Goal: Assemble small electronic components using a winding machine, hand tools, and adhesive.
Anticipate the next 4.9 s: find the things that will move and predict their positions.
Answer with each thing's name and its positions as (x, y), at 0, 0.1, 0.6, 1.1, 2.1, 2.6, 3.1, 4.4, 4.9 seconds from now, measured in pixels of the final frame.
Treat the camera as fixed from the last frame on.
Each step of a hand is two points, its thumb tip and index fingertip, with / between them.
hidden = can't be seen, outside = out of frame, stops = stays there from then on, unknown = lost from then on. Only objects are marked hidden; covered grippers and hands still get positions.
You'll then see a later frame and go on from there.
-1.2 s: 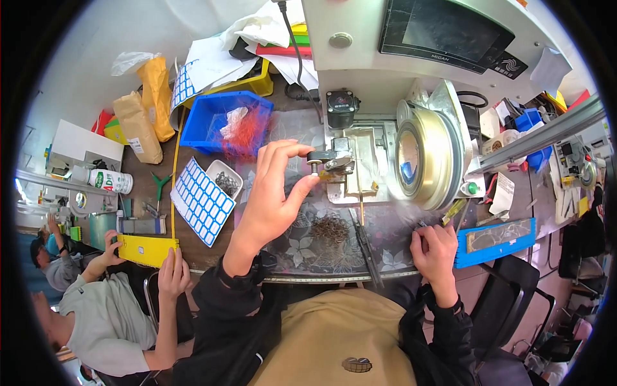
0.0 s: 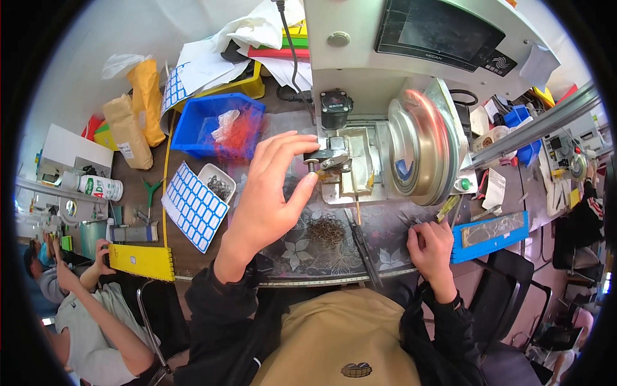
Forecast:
blue-handled thread snips: (415, 228) (414, 227) (422, 231) (424, 232) (370, 196) (369, 192) (358, 247) (419, 227) (419, 227)
small red wire coil: hidden hidden hidden (351, 174) (355, 175) (356, 173) (235, 115) hidden hidden
thin winding wire strand: hidden hidden hidden hidden hidden hidden hidden (366, 174) (363, 158)
left hand: (309, 178)/(315, 149) (314, 179)/(321, 148) (315, 165)/(327, 155) (334, 178)/(343, 175) (335, 183)/(343, 178) (334, 185)/(342, 181) (230, 116)/(228, 100) (329, 182)/(327, 142) (326, 185)/(328, 151)
right hand: (412, 231)/(416, 234) (413, 230)/(417, 234) (418, 228)/(424, 214) (426, 230)/(425, 224) (383, 181)/(355, 210) (379, 175)/(358, 205) (364, 243)/(355, 254) (351, 193)/(353, 186) (357, 164)/(364, 160)

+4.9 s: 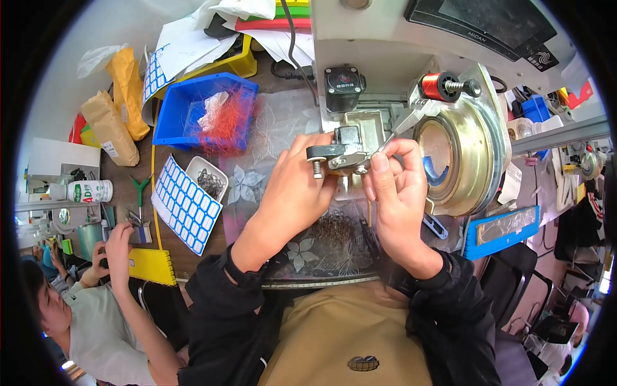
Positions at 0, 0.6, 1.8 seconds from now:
thin winding wire strand: (378, 152) (378, 156) (351, 221)
left hand: (331, 177)/(333, 138) (315, 176)/(325, 128) (343, 227)/(340, 223)
right hand: (371, 160)/(379, 154) (374, 169)/(383, 161) (354, 224)/(359, 217)

